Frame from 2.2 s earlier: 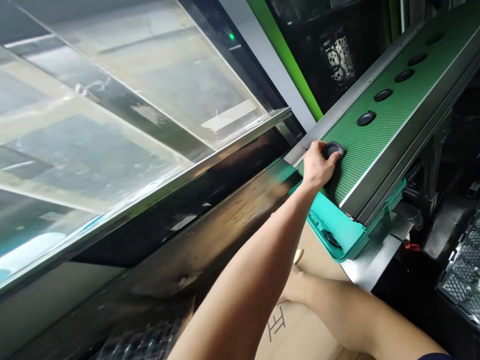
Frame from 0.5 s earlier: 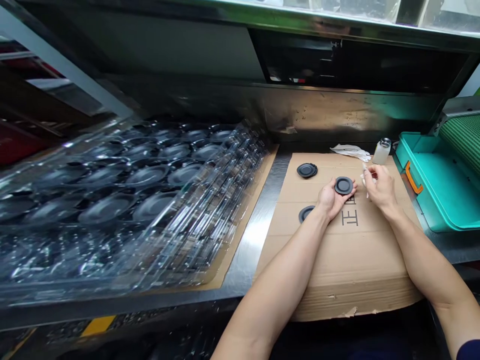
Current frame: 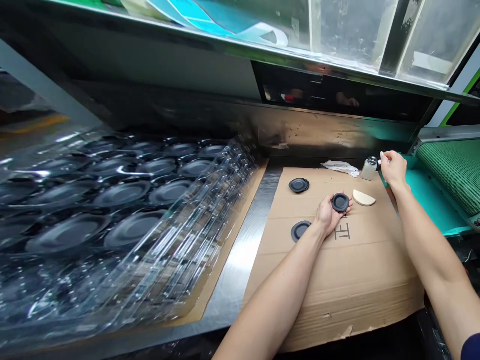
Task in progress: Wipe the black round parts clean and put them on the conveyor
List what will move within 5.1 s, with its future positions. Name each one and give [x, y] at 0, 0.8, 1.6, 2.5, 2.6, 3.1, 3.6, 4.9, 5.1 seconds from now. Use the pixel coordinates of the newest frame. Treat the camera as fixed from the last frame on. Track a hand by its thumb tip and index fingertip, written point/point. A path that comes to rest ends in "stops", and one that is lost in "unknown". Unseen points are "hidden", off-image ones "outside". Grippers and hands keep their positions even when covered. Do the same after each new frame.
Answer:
small white cloth: [381, 161] [376, 160] [379, 151] [336, 202] hidden hidden hidden hidden hidden
right hand: [383, 159]/[381, 159] [379, 160]/[375, 160] [378, 150]/[376, 152] [337, 202]/[333, 203] [335, 205]/[332, 209] [337, 197]/[335, 199] [342, 202]/[340, 204] [338, 209]/[334, 211] [343, 202]/[341, 205]

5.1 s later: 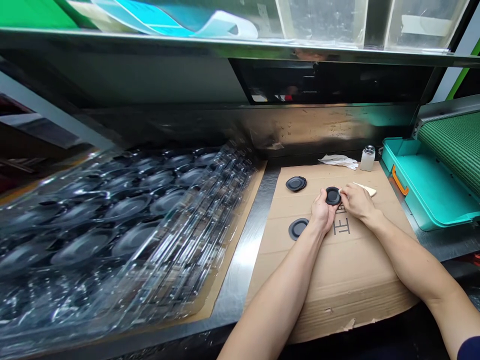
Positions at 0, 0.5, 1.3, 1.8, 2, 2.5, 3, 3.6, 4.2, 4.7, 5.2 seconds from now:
cream half-round sponge: [367, 190] [367, 190] [367, 190] [367, 190] [367, 190] [367, 190] [367, 190] [367, 190] [355, 185] [331, 193] [346, 182]
right hand: [342, 194]/[340, 197] [339, 190]/[339, 194] [339, 201]/[336, 206] [337, 195]/[334, 197] [339, 196]/[338, 199] [340, 192]/[338, 193] [332, 196]/[330, 199] [334, 206]/[330, 210] [352, 192]/[349, 184] [333, 201]/[329, 195] [343, 191]/[340, 185]

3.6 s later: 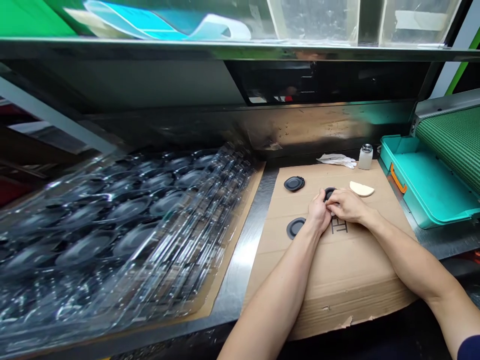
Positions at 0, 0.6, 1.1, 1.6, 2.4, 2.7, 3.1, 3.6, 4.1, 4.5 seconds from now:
black round part: [329, 194] [327, 192] [324, 193] [328, 192] [328, 192] [327, 195] [324, 193] [327, 188] [334, 188] [340, 202]
cream half-round sponge: [361, 188] [352, 183] [326, 192] [343, 180] [332, 196] [332, 187] [331, 192] [351, 186] stops
left hand: [323, 187]/[333, 187] [316, 185]/[328, 183] [318, 185]/[329, 183] [317, 185]/[329, 182] [321, 185]/[331, 185] [321, 186]/[331, 184] [317, 186]/[327, 185] [326, 181]/[326, 180] [339, 186]/[326, 174] [351, 199]/[346, 199]
right hand: [332, 204]/[328, 208] [350, 190]/[347, 182] [331, 199]/[327, 194] [341, 189]/[338, 183] [337, 202]/[337, 205] [336, 194]/[331, 191] [330, 201]/[327, 198] [353, 183]/[357, 184] [354, 186]/[358, 190] [347, 192]/[349, 185]

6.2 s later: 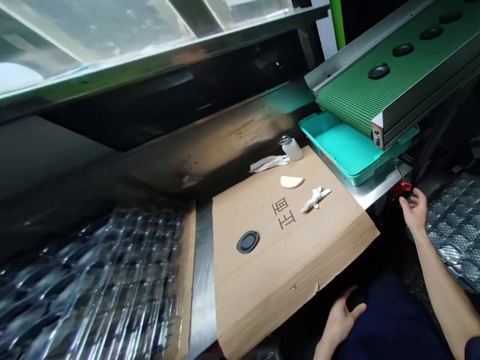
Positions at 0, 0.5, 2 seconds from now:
orange air blow gun: [403, 188] [440, 214] [373, 301]
left hand: [368, 305]/[360, 285] [357, 276]/[353, 264] [330, 269]/[337, 268]
right hand: [403, 197]/[413, 190] [427, 217]/[429, 207] [369, 309]/[384, 315]

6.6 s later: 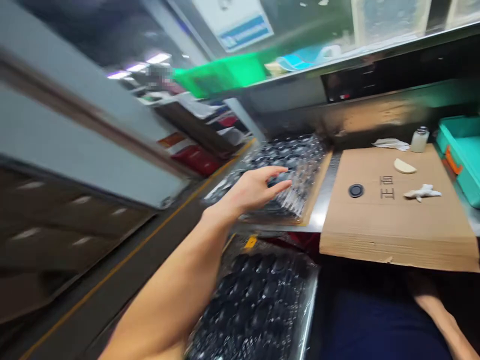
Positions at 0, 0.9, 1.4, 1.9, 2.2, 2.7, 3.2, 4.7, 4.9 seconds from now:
black round part: hidden outside outside outside [393, 171] [379, 165] [380, 166] [387, 168] [389, 167]
cream half-round sponge: [404, 166] [400, 165] [406, 166] [409, 166] [411, 166] [386, 161] [396, 159] stops
left hand: [294, 183]/[293, 172] [395, 229]/[395, 211] outside outside [389, 157]/[399, 163] [374, 160]/[384, 158] [373, 160]/[382, 159] [382, 162]/[393, 159] [382, 163]/[392, 160]
right hand: [400, 277]/[398, 276] [395, 172]/[393, 166] [406, 170]/[404, 168] unknown

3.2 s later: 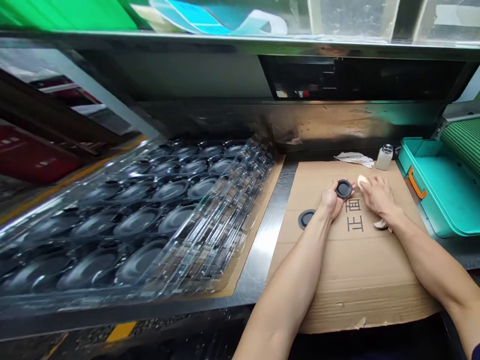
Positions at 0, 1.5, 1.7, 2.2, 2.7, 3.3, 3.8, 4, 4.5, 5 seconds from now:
black round part: [343, 189] [352, 192] [354, 190] [352, 192] [350, 191] [352, 193] stops
cream half-round sponge: [362, 182] [361, 183] [362, 183] [373, 182] [357, 198] [360, 191] [361, 186] [353, 195] [359, 194] [362, 194]
left hand: [336, 180]/[347, 180] [346, 184]/[358, 181] [346, 184]/[357, 181] [343, 183]/[356, 184] [343, 183]/[354, 183] [346, 183]/[355, 183] [346, 184]/[356, 182] [346, 184]/[357, 181] [345, 183]/[357, 182] [350, 184]/[358, 184]
right hand: [359, 192]/[356, 189] [358, 186]/[361, 183] [357, 188]/[361, 184] [372, 181]/[376, 178] [357, 192]/[357, 191] [361, 188]/[361, 187] [359, 188]/[360, 183] [355, 191]/[355, 185] [357, 190]/[356, 188] [362, 193]/[359, 193]

